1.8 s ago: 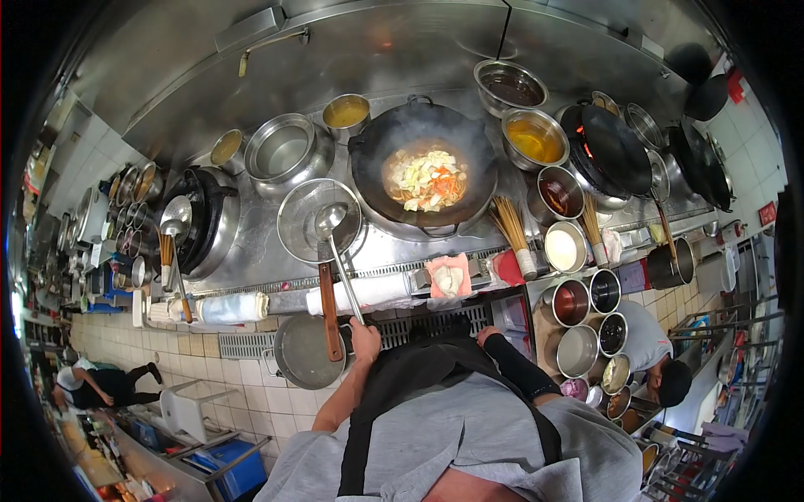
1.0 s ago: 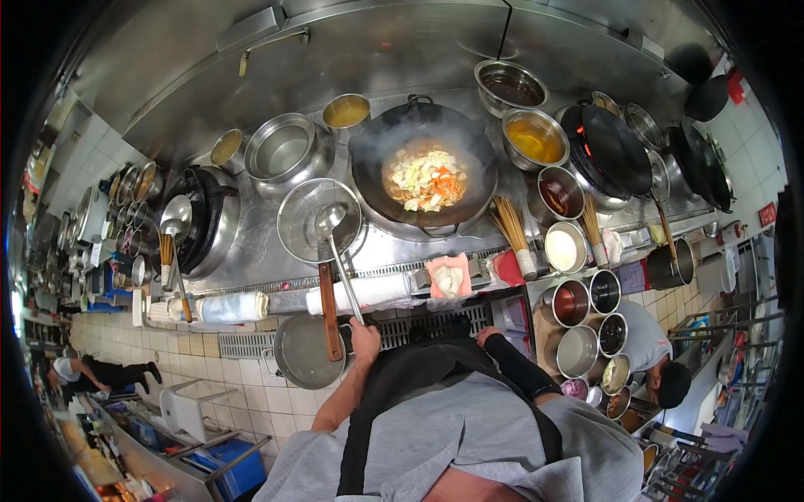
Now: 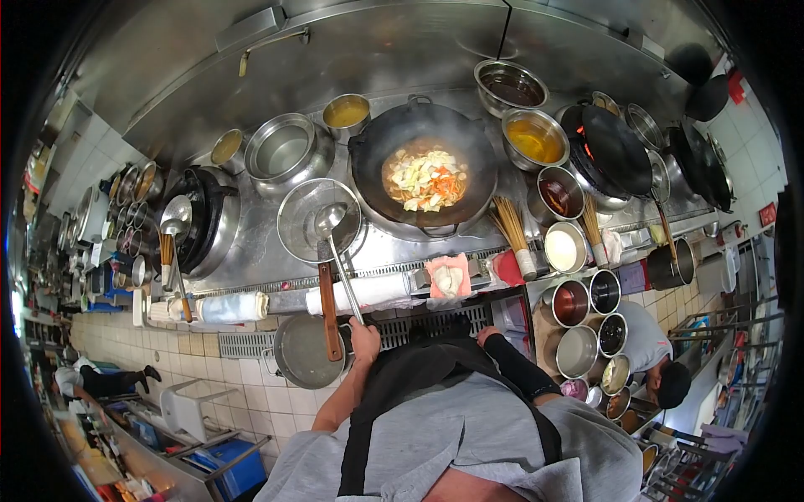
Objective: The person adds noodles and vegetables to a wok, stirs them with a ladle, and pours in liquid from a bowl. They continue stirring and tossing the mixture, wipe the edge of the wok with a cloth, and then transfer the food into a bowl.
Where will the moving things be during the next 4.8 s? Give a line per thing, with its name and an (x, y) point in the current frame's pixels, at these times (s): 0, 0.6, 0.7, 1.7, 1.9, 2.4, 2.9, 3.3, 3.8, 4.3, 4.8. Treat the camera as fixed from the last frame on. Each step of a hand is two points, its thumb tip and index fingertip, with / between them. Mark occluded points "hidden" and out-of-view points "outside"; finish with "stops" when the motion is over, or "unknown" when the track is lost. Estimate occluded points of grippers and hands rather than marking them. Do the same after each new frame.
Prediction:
long steel ladle: (337, 254) (337, 255) (337, 255) (337, 254) (337, 254) (336, 254) (336, 253) (337, 254) (336, 254) (328, 254) (438, 192)
left hand: (368, 326)/(359, 324) (368, 326)/(359, 323) (368, 327)/(359, 323) (369, 326)/(358, 323) (369, 327)/(359, 324) (369, 327)/(358, 323) (369, 328)/(359, 323) (369, 326)/(358, 323) (369, 327)/(359, 323) (368, 312)/(362, 312) (382, 325)/(387, 329)
right hand: (480, 339)/(481, 339) (477, 336)/(479, 339) (477, 336)/(479, 339) (476, 336)/(478, 338) (477, 337)/(477, 339) (477, 334)/(478, 338) (478, 334)/(477, 338) (478, 337)/(476, 339) (478, 336)/(477, 339) (442, 332)/(438, 334) (433, 297)/(428, 292)

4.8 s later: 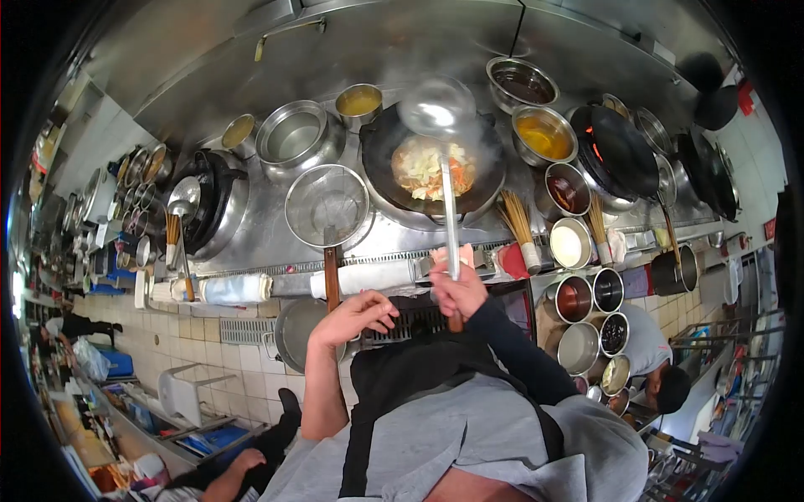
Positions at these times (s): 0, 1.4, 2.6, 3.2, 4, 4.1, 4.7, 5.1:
long steel ladle: (447, 176) (491, 198) (507, 186) (465, 203) (479, 177) (470, 173) (466, 175) (492, 190)
small folded white cloth: hidden (451, 264) (408, 304) (407, 300) (405, 303) (407, 304) (411, 298) (426, 239)
left hand: (387, 305)/(391, 309) (473, 265)/(453, 250) (433, 286)/(431, 288) (430, 281)/(429, 284) (428, 285)/(427, 288) (430, 285)/(428, 288) (425, 272)/(435, 277) (431, 207)/(444, 220)
right hand: (439, 279)/(433, 274) (521, 254)/(524, 247) (550, 239)/(550, 224) (491, 255)/(495, 254) (475, 216)/(479, 217) (479, 213)/(482, 215) (525, 204)/(523, 188) (494, 246)/(496, 246)

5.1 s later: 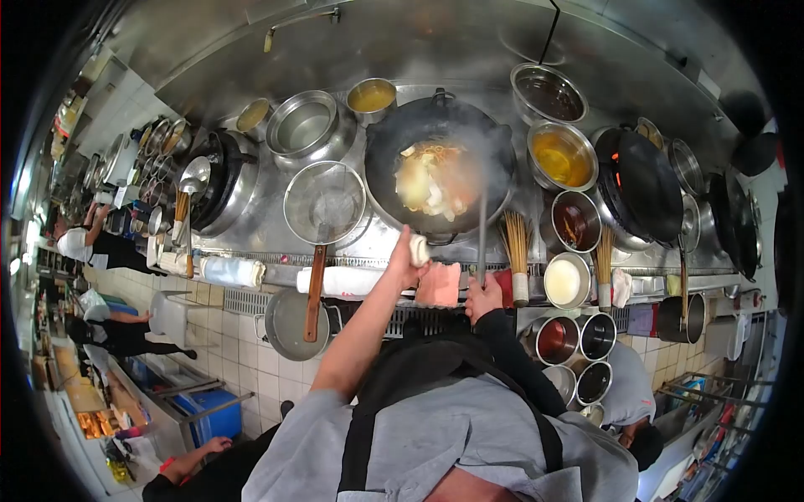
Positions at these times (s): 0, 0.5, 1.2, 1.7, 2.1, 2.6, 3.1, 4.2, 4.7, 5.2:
long steel ladle: (484, 216) (451, 190) (474, 226) (462, 230) (454, 256) (460, 240) (462, 230) (485, 177) (445, 169) (478, 178)
black two-handled wok: (438, 166) (440, 167) (436, 168) (436, 186) (430, 202) (431, 207) (433, 199) (435, 167) stops
small folded white cloth: (418, 250) (413, 233) (421, 237) (416, 270) (409, 261) (413, 282) (413, 279) (355, 286) stops
left hand: (413, 228)/(425, 242) (423, 231)/(423, 234) (431, 232)/(428, 234) (430, 267)/(431, 267) (419, 256)/(420, 258) (422, 276)/(424, 279) (422, 275)/(424, 277) (352, 273)/(358, 277) stops
right hand: (475, 276)/(478, 277) (465, 233)/(474, 230) (477, 307)/(481, 301) (486, 300)/(495, 284) (498, 340)/(502, 322) (494, 318)/(497, 301) (491, 309)/(499, 288) (473, 231)/(477, 229) (454, 220)/(455, 221) (492, 241)/(501, 226)

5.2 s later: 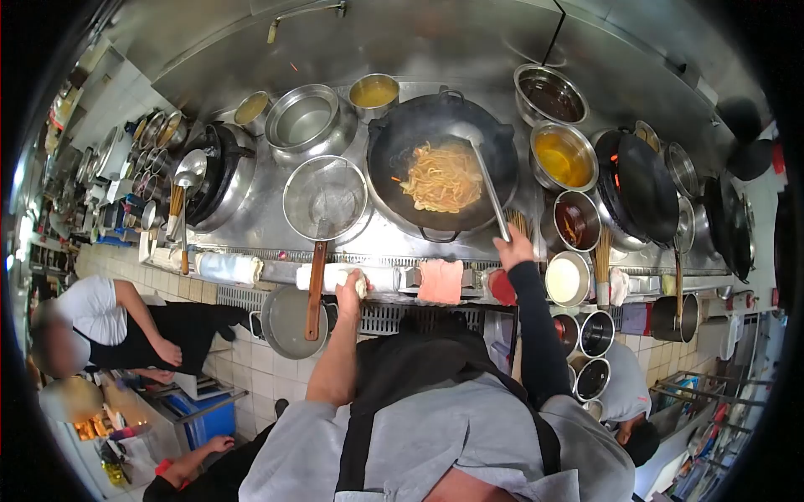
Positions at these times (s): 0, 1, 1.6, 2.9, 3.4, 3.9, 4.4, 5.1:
long steel ladle: (485, 176) (485, 208) (456, 239) (486, 205) (477, 218) (477, 199) (454, 183) (512, 240)
right hand: (498, 239)/(506, 224) (484, 289)/(490, 280) (491, 317)/(490, 312) (472, 266)/(477, 268) (477, 289)/(481, 290) (476, 249)/(483, 249) (475, 224)/(478, 219) (559, 315)/(558, 297)

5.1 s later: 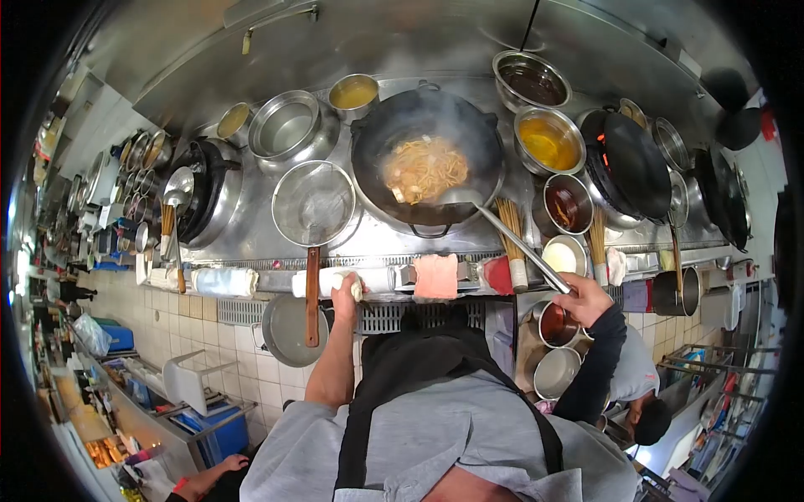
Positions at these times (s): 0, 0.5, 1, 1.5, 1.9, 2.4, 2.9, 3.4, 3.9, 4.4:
long steel ladle: (502, 230) (442, 230) (434, 200) (462, 200) (387, 213) (321, 247) stops
small folded white cloth: (356, 289) (355, 290) (356, 290) (355, 289) (354, 291) (322, 298) (373, 295) (375, 295) (378, 300) (379, 300)
left hand: (352, 275)/(357, 277) (352, 276)/(357, 278) (352, 277)/(357, 280) (352, 276)/(356, 278) (352, 277)/(356, 278) (333, 292)/(330, 288) (375, 306)/(362, 288) (375, 309)/(364, 288) stops
right hand: (557, 302)/(554, 283) (475, 303)/(473, 292) (455, 278)/(453, 272) (471, 285)/(475, 274) (429, 297)/(426, 273) (375, 329)/(373, 317) (473, 341)/(470, 346) (463, 351)/(466, 352) (460, 347)/(462, 344) (460, 345)/(463, 344)

